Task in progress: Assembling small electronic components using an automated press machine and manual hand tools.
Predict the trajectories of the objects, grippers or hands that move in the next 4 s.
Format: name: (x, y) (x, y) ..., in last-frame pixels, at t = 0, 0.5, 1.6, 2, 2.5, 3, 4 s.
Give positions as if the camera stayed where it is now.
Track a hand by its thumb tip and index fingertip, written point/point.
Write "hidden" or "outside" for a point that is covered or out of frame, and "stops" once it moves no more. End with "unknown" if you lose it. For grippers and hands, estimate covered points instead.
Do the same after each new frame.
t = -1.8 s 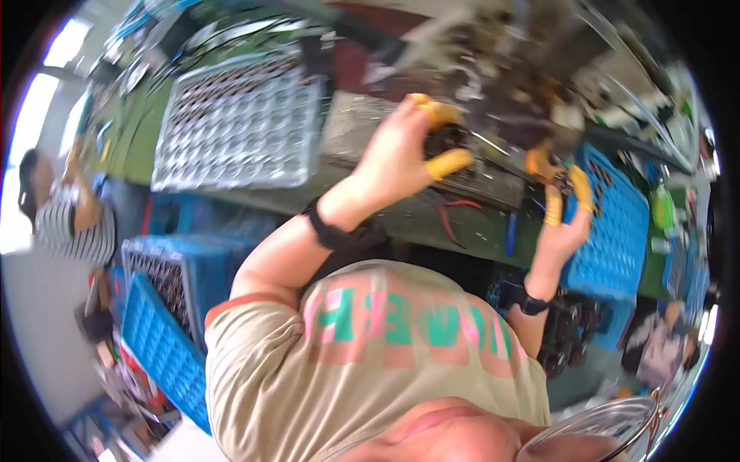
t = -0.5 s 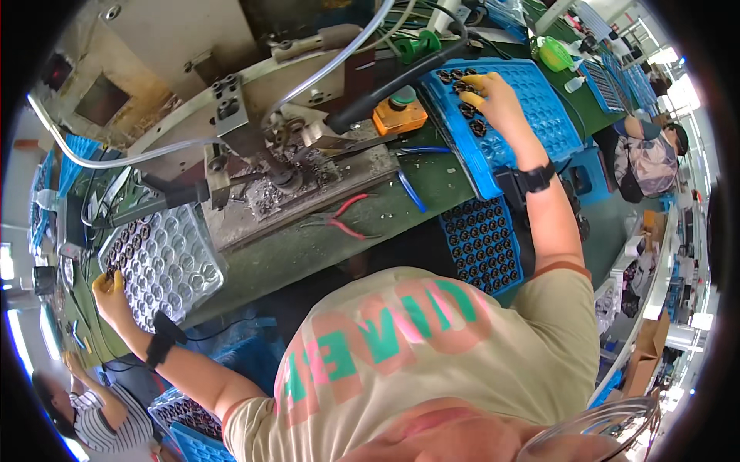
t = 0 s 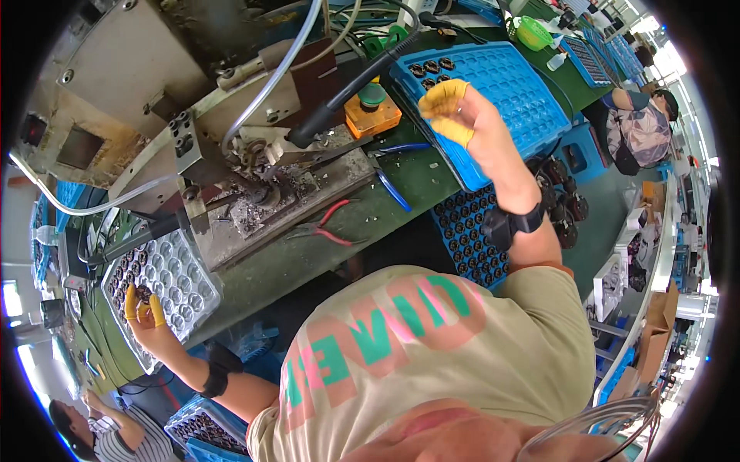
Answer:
round black coil component: (261, 191) (261, 191) (261, 191) (262, 186) (337, 156) (359, 113) (487, 74)
round black coil component: (143, 295) (198, 279) (195, 267) (198, 266) (255, 192) stops
left hand: (155, 297)/(133, 288) (216, 286)/(187, 269) (204, 274)/(187, 262) (207, 272)/(189, 260) (277, 195)/(242, 177) (282, 196)/(244, 176) (175, 226)/(164, 225)
right hand: (434, 121)/(428, 104) (423, 195)/(451, 205) (323, 190)/(316, 170) (272, 208)/(271, 167) (338, 177)/(340, 140) (361, 127)/(368, 99) (485, 86)/(488, 66)

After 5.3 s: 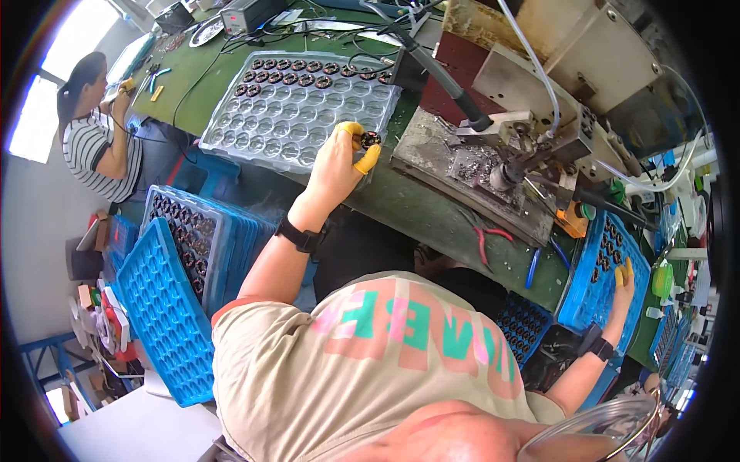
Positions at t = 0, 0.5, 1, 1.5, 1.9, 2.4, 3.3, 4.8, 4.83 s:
round black coil component: (506, 174) (506, 174) (506, 174) (506, 174) (510, 169) (563, 220) (540, 206) (613, 271) (613, 271)
round black coil component: (370, 140) (364, 146) (355, 160) (425, 167) (424, 158) (504, 166) (505, 174) stops
round black coil component: (385, 77) (385, 77) (385, 77) (385, 77) (385, 77) (385, 77) (385, 77) (367, 117) (370, 126)
left hand: (376, 151)/(361, 135) (372, 157)/(356, 137) (360, 173)/(348, 153) (421, 187)/(424, 150) (422, 175)/(425, 140) (502, 185)/(501, 151) (497, 187)/(508, 141) (357, 126)/(360, 101) (361, 136)/(365, 109)
right hand: (620, 271)/(628, 259) (623, 282)/(634, 270) (606, 272)/(617, 258) (519, 203)/(535, 179) (497, 184)/(522, 163) (549, 225)/(567, 212) (529, 209)/(553, 189) (604, 274)/(616, 263) (603, 273)/(615, 262)

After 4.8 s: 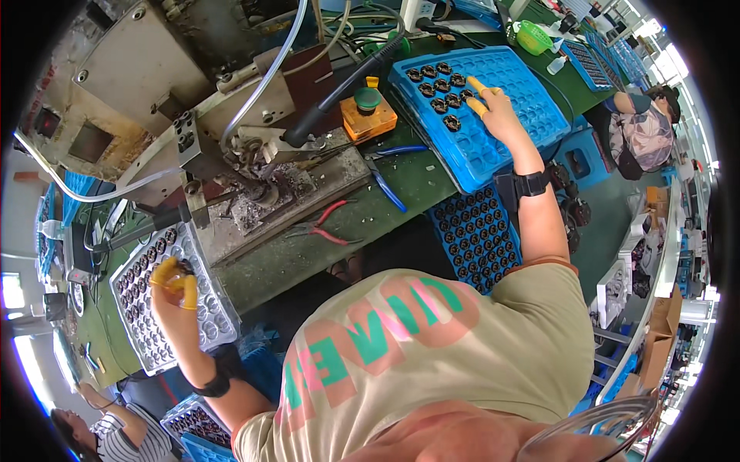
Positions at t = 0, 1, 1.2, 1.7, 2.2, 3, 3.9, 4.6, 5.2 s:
round black coil component: (262, 191) (262, 191) (262, 191) (262, 191) (261, 184) (343, 156) (361, 126) (479, 116) (465, 119)
round black coil component: (183, 269) (236, 281) (229, 276) (235, 274) (225, 257) (261, 185) stops
round black coil component: (171, 236) (171, 236) (171, 236) (171, 236) (171, 236) (171, 236) (171, 236) (166, 237) (155, 249)
left hand: (188, 279)/(171, 260) (249, 289)/(230, 268) (243, 283)/(221, 265) (247, 281)/(227, 263) (241, 264)/(217, 249) (275, 195)/(250, 174) (211, 252)/(195, 236) (174, 237)/(163, 232) (160, 256)/(145, 250)
right hand: (469, 105)/(468, 84) (489, 92)/(485, 78) (422, 143)/(410, 133) (305, 193)/(289, 173) (276, 198)/(266, 166) (341, 177)/(343, 144) (359, 136)/(366, 115) (478, 122)/(485, 107) (488, 123)/(483, 112)

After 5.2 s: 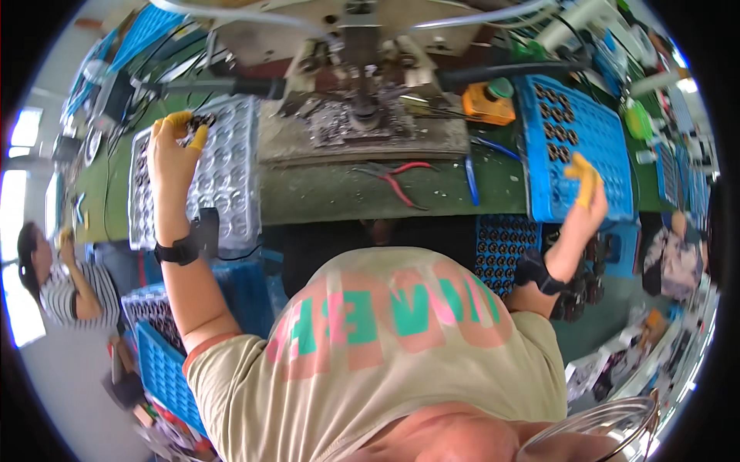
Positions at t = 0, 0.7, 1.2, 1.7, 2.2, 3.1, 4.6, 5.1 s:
round black coil component: (364, 113) (364, 113) (364, 113) (364, 113) (364, 113) (364, 113) (363, 106) (450, 127)
round black coil component: (199, 124) (212, 160) (222, 156) (227, 160) (229, 162) (234, 159) (254, 159) (356, 106)
left hand: (201, 132)/(187, 121) (225, 167)/(208, 145) (236, 165)/(221, 141) (240, 167)/(225, 144) (243, 170)/(227, 145) (245, 164)/(231, 141) (265, 172)/(249, 142) (368, 122)/(348, 88)
right hand: (580, 168)/(580, 156) (546, 407)/(533, 410) (538, 404)/(526, 407) (535, 399)/(523, 406) (530, 398)/(517, 407) (520, 386)/(503, 398) (358, 128)/(373, 89) (436, 144)/(452, 113)

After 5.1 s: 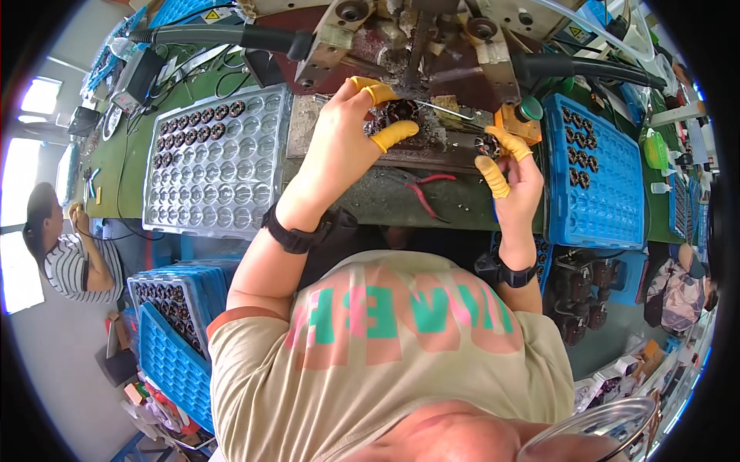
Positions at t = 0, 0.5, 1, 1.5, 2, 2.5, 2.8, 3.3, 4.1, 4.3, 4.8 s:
round black coil component: (488, 146) (524, 129) (519, 120) (520, 127) (514, 150) (542, 158) (601, 185) (595, 184) stops
round black coil component: (237, 109) (237, 109) (237, 109) (237, 109) (231, 109) (223, 105) (212, 109) (182, 131) (263, 151) (268, 149) (300, 152)
left hand: (410, 129)/(394, 93) (415, 130)/(403, 99) (411, 137)/(378, 81) (232, 126)/(227, 110) (236, 115)/(230, 100) (232, 108)/(221, 101) (224, 109)/(211, 103) (188, 133)/(181, 121) (271, 167)/(252, 137) (279, 166)/(262, 138) (313, 169)/(295, 136)
right hand: (473, 160)/(491, 131) (511, 137)/(533, 120) (511, 127)/(532, 112) (509, 139)/(529, 118) (510, 172)/(518, 133) (542, 173)/(557, 144) (596, 188)/(608, 181) (600, 186)/(604, 176) (467, 170)/(468, 157) (456, 156)/(459, 141) (416, 133)/(428, 100)

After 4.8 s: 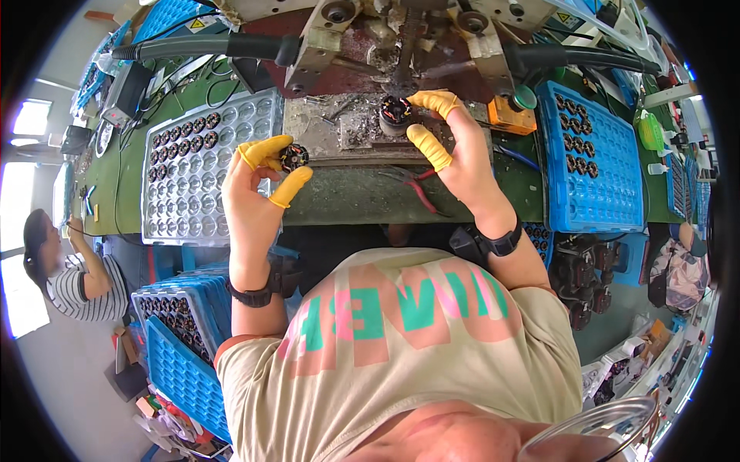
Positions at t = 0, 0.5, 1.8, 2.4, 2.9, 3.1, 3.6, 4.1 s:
round black coil component: (395, 110) (443, 112) (528, 143) (592, 115) (584, 111) (587, 115) (588, 118) (594, 118)
round black coil component: (294, 157) (384, 116) (397, 117) stops
round black coil component: (210, 140) (210, 140) (197, 139) (191, 137) (164, 143) (174, 151) (210, 149) (290, 159)
left hand: (308, 174)/(288, 141) (390, 134)/(371, 99) (207, 142)/(198, 137) (203, 142)/(192, 134) (175, 141)/(166, 135) (182, 156)/(171, 139) (221, 163)/(203, 137) (297, 174)/(279, 143)
right hand: (410, 130)/(419, 96) (431, 136)/(445, 96) (523, 160)/(540, 131) (589, 121)/(593, 109) (590, 119)/(588, 108) (592, 121)/(591, 109) (591, 124)/(585, 111) (585, 182)/(586, 188)

